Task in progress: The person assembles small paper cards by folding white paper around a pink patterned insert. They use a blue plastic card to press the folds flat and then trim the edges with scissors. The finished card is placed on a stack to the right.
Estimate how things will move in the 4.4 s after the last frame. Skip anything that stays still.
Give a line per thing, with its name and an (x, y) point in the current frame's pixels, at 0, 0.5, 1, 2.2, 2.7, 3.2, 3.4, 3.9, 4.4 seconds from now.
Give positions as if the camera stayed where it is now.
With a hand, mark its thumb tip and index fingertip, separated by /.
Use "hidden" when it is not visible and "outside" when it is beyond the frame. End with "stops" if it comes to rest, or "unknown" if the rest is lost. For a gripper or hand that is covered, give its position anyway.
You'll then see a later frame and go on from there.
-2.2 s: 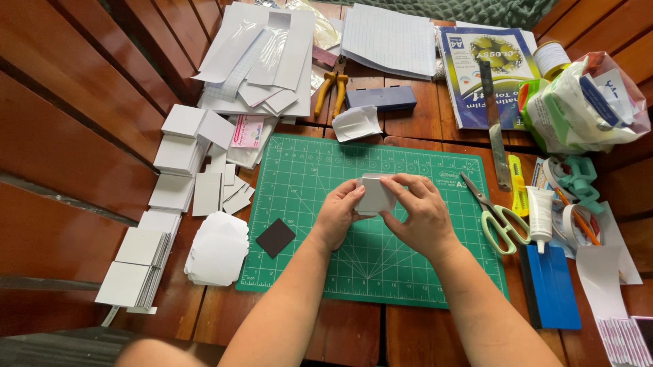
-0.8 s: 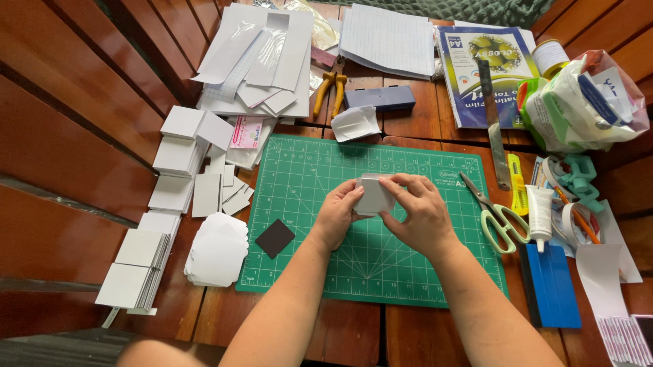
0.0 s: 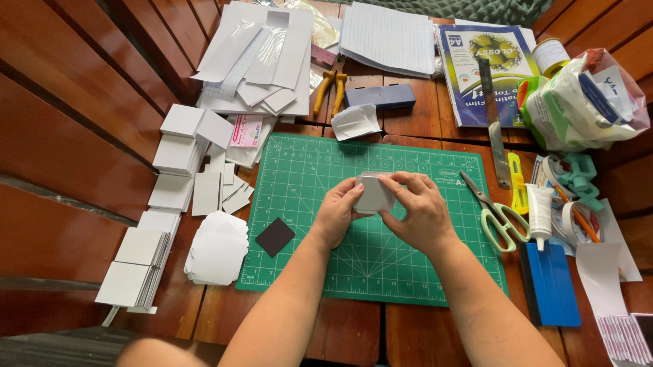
right hand: (383, 209)/(381, 179) (384, 209)/(381, 180) (383, 211)/(382, 181) (384, 210)/(384, 178) (393, 192)/(399, 174) (379, 219)/(396, 188) (382, 217)/(397, 190) (382, 216)/(396, 192) (387, 209)/(396, 195)

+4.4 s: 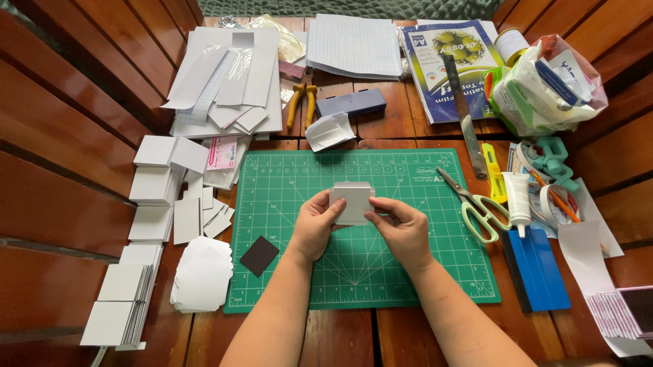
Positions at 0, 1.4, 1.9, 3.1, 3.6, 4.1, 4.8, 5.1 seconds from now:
left hand: (347, 196)/(349, 187) (351, 198)/(353, 195) (351, 199)/(354, 196) (353, 200)/(355, 193) (352, 204)/(353, 197) (355, 202)/(355, 198) stops
right hand: (365, 215)/(372, 199) (372, 197)/(373, 187) (371, 196)/(370, 192) (370, 197)/(371, 191) (371, 198)/(372, 191) (367, 202)/(370, 197) stops

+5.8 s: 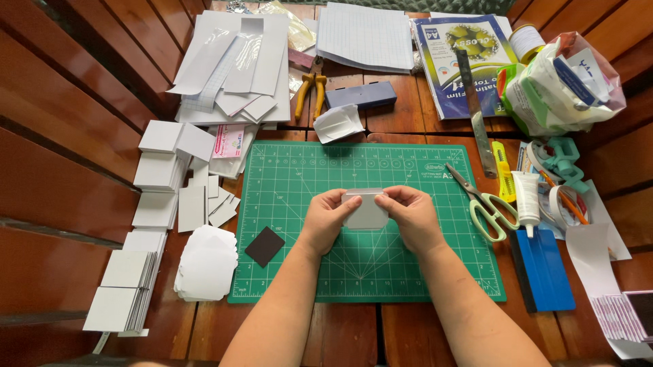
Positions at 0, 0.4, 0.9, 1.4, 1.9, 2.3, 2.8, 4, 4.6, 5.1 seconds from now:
white folded paper cover with flaps: (364, 208) (370, 204) (370, 203) (370, 204) (370, 204) (366, 210) (365, 212) (363, 209) (380, 208) (381, 214)
small grey-white square card: (365, 210) (371, 205) (371, 204) (371, 205) (371, 206) (367, 212) (365, 214) (364, 210) (381, 209) (383, 215)
left hand: (361, 198)/(361, 195) (363, 202)/(365, 191) (362, 201)/(365, 191) (366, 204)/(366, 191) (367, 203)/(367, 193) (365, 200)/(363, 195) (366, 204)/(363, 199) (362, 200)/(354, 197) (364, 199)/(370, 199) (366, 210)/(368, 208)
right hand: (374, 197)/(377, 194) (380, 190)/(382, 188) (381, 191)/(384, 187) (379, 190)/(383, 187) (379, 192)/(382, 190) (373, 197)/(376, 193) (368, 203)/(370, 199) (366, 207)/(375, 200) (379, 204)/(380, 194) (377, 211)/(376, 196)

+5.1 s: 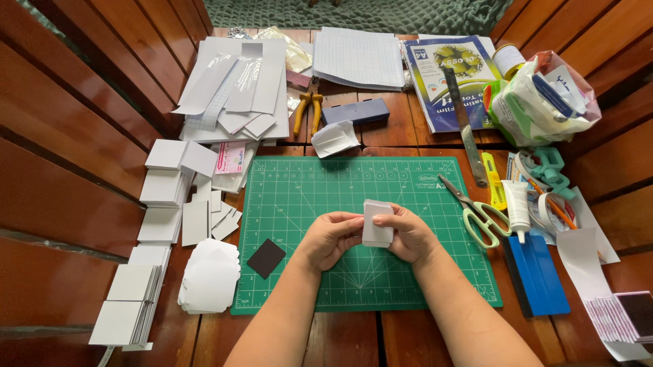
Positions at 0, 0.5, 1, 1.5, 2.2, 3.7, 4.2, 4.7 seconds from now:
left hand: (363, 219)/(365, 218) (364, 221)/(363, 221) (376, 232)/(373, 211) (364, 215)/(365, 226) (361, 223)/(358, 220) (360, 213)/(359, 218) (357, 209)/(360, 221) (364, 211)/(357, 223)
right hand: (374, 221)/(372, 206) (370, 226)/(373, 214) (380, 215)/(384, 207) (374, 224)/(377, 211) (365, 223)/(373, 214) (359, 222)/(371, 218) (365, 213)/(375, 209) (366, 212)/(375, 206)

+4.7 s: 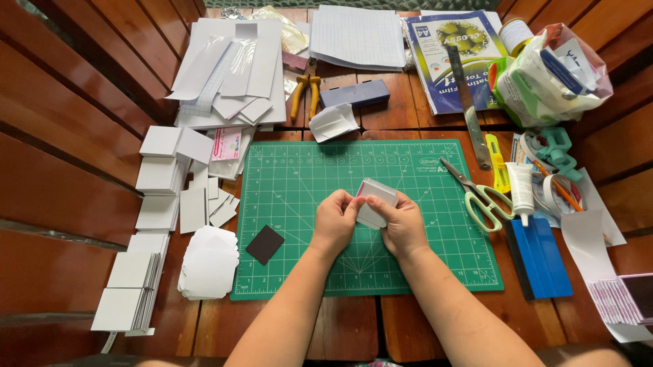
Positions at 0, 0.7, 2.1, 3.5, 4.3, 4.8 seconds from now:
white folded paper cover with flaps: (374, 203) (378, 200) (371, 209) (363, 214) (363, 208) (379, 195)
small grey-white square card: (375, 205) (379, 201) (372, 210) (364, 213) (364, 208) (381, 195)
left hand: (364, 197)/(357, 209) (359, 200)/(359, 213) (358, 201)/(356, 209) (346, 200)/(347, 180) (332, 187)/(332, 178) (370, 209)/(368, 196)
right hand: (366, 198)/(375, 192) (372, 193)/(379, 188) (360, 204)/(370, 195) (368, 220)/(375, 222) (366, 214)/(369, 215) (379, 193)/(375, 188)

